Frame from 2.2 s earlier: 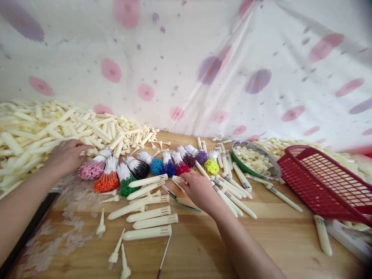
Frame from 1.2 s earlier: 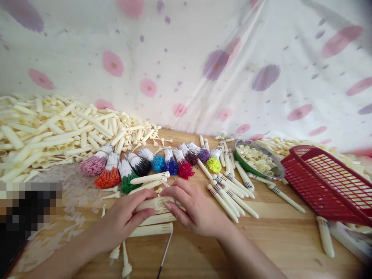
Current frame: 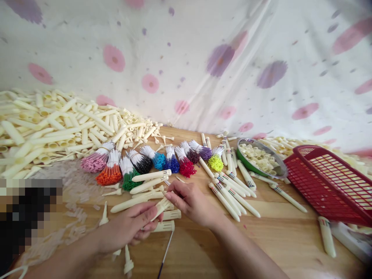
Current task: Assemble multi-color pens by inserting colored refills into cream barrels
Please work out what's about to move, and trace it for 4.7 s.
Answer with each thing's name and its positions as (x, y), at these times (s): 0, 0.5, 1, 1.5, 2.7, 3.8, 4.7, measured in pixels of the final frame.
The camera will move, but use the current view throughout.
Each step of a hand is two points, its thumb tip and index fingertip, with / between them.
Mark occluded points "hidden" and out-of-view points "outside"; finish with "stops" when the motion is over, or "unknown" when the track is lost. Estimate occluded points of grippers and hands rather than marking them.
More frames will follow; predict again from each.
cream slotted pen barrel: (158, 209) (159, 206) (158, 216) (161, 202) (158, 198) (160, 206) (157, 217)
left hand: (162, 206)/(161, 221) (159, 211)/(160, 208) (164, 210)/(161, 225) (163, 206)/(164, 201) (158, 202)/(154, 212) (160, 208)/(155, 212) (160, 216)/(159, 230)
right hand: (165, 194)/(169, 201) (165, 188)/(172, 205) (165, 195)/(168, 207) (168, 181)/(173, 197) (169, 180)/(172, 194) (165, 185)/(173, 202) (162, 199)/(163, 207)

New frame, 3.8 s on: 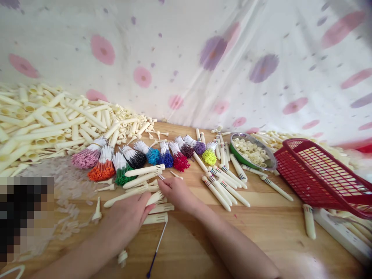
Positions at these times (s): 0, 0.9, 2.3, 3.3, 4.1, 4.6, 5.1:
cream slotted pen barrel: (153, 199) (150, 210) (146, 207) (146, 193) (121, 180) (100, 186) (56, 189)
purple-tipped refill: (157, 249) (157, 249) (157, 249) (157, 249) (155, 264) (189, 216) hidden
left hand: (153, 201)/(149, 205) (153, 209)/(152, 222) (152, 209)/(146, 219) (145, 196)/(144, 196) (124, 183)/(124, 177) (104, 188)/(102, 199) (55, 177)/(69, 192)
right hand: (159, 180)/(166, 195) (154, 192)/(156, 200) (148, 186)/(154, 201) (150, 175)/(151, 188) (166, 264)/(161, 260) (190, 197)/(185, 203) (87, 160)/(89, 154)

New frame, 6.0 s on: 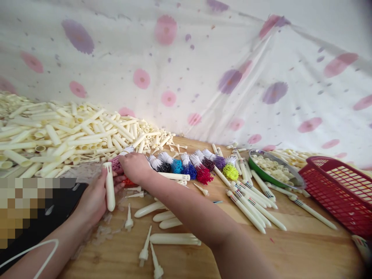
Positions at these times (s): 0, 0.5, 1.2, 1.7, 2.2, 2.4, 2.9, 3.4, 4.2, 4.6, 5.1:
cream slotted pen barrel: (110, 187) (110, 187) (137, 199) (143, 206) (145, 207) (148, 208) (150, 209) (157, 215) (157, 221) (159, 224) (157, 220)
pink-tipped refill: hidden hidden (180, 171) (175, 195) (170, 197) (165, 203) (164, 204) hidden hidden hidden hidden
left hand: (109, 168)/(118, 171) (109, 170)/(118, 173) (140, 201)/(139, 193) (147, 209)/(146, 202) (147, 209)/(147, 203) (150, 211)/(151, 205) (150, 211)/(155, 204) (155, 216)/(162, 210) (155, 222)/(163, 216) (160, 225)/(164, 229) (159, 226)/(161, 218)
right hand: (123, 163)/(122, 163) (131, 161)/(129, 160) (191, 166)/(194, 165) (190, 192)/(192, 192) (177, 196)/(182, 194) (168, 204)/(170, 203) (168, 204)/(162, 203) (174, 207)/(165, 212) (176, 215)/(167, 217) (176, 219)/(168, 223) (182, 198)/(176, 202)

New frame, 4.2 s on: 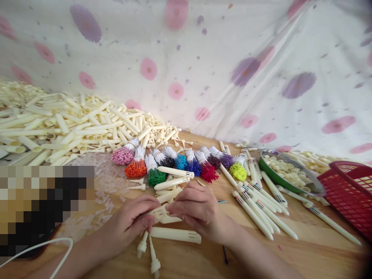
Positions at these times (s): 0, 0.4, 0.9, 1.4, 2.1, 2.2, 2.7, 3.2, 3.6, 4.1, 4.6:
cream slotted pen barrel: (156, 215) (158, 218) (156, 213) (154, 212) (157, 212) (156, 212) (156, 226) (158, 233) (159, 233) (159, 221) (157, 219)
turquoise tweezers: (221, 201) (221, 201) (221, 201) (221, 201) (210, 200) (207, 201) (188, 225) (187, 227) (189, 228) (185, 222) (181, 215)
left hand: (154, 215)/(163, 210) (159, 219)/(164, 223) (158, 220)/(161, 212) (155, 217)/(159, 209) (152, 220)/(162, 203) (150, 221)/(161, 202) (153, 230)/(159, 220) (156, 233)/(169, 228) (158, 232)/(170, 228) (156, 227)/(166, 214) (156, 224)/(164, 212)
right hand: (175, 211)/(166, 212) (175, 216)/(167, 218) (183, 195)/(177, 197) (221, 188)/(230, 196) (214, 199)/(205, 191) (208, 201)/(199, 193) (198, 225)/(188, 220) (193, 235)/(184, 225) (197, 233)/(184, 224) (192, 220)/(185, 224) (189, 221)/(182, 216)

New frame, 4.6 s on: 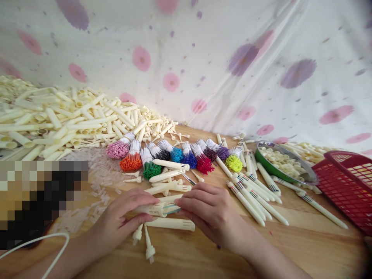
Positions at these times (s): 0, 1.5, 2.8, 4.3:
cream slotted pen barrel: (151, 209) (138, 192) (120, 178) (146, 198)
turquoise tweezers: (171, 204) (223, 197) (225, 205) (225, 205)
left hand: (150, 214)/(158, 203) (142, 195)/(140, 187) (124, 163)/(123, 166) (145, 202)/(147, 193)
right hand: (181, 210)/(174, 206) (217, 197)/(219, 199) (126, 174)/(126, 168) (195, 199)/(200, 203)

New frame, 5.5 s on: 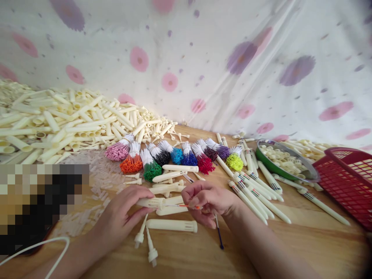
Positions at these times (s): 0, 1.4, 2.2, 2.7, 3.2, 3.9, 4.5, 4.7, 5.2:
cream slotted pen barrel: (149, 203) (149, 201) (150, 203) (150, 204) (151, 201) (149, 198) (147, 198) (147, 197) (143, 189)
orange-tipped refill: (181, 205) (163, 200) (163, 198) (164, 200) hidden hidden hidden hidden hidden
left hand: (150, 207)/(152, 198) (150, 204)/(152, 195) (150, 207)/(157, 196) (151, 208)/(158, 198) (151, 205)/(154, 194) (147, 201)/(152, 193) (148, 200)/(152, 194) (148, 199)/(151, 193) (144, 192)/(143, 186)
right hand: (192, 206)/(196, 208) (167, 202)/(161, 201) (179, 199)/(167, 202) (173, 199)/(164, 203) (168, 198)/(162, 203) (164, 197)/(158, 200) (163, 205)/(159, 199) (163, 204)/(158, 197) (166, 188)/(162, 179)

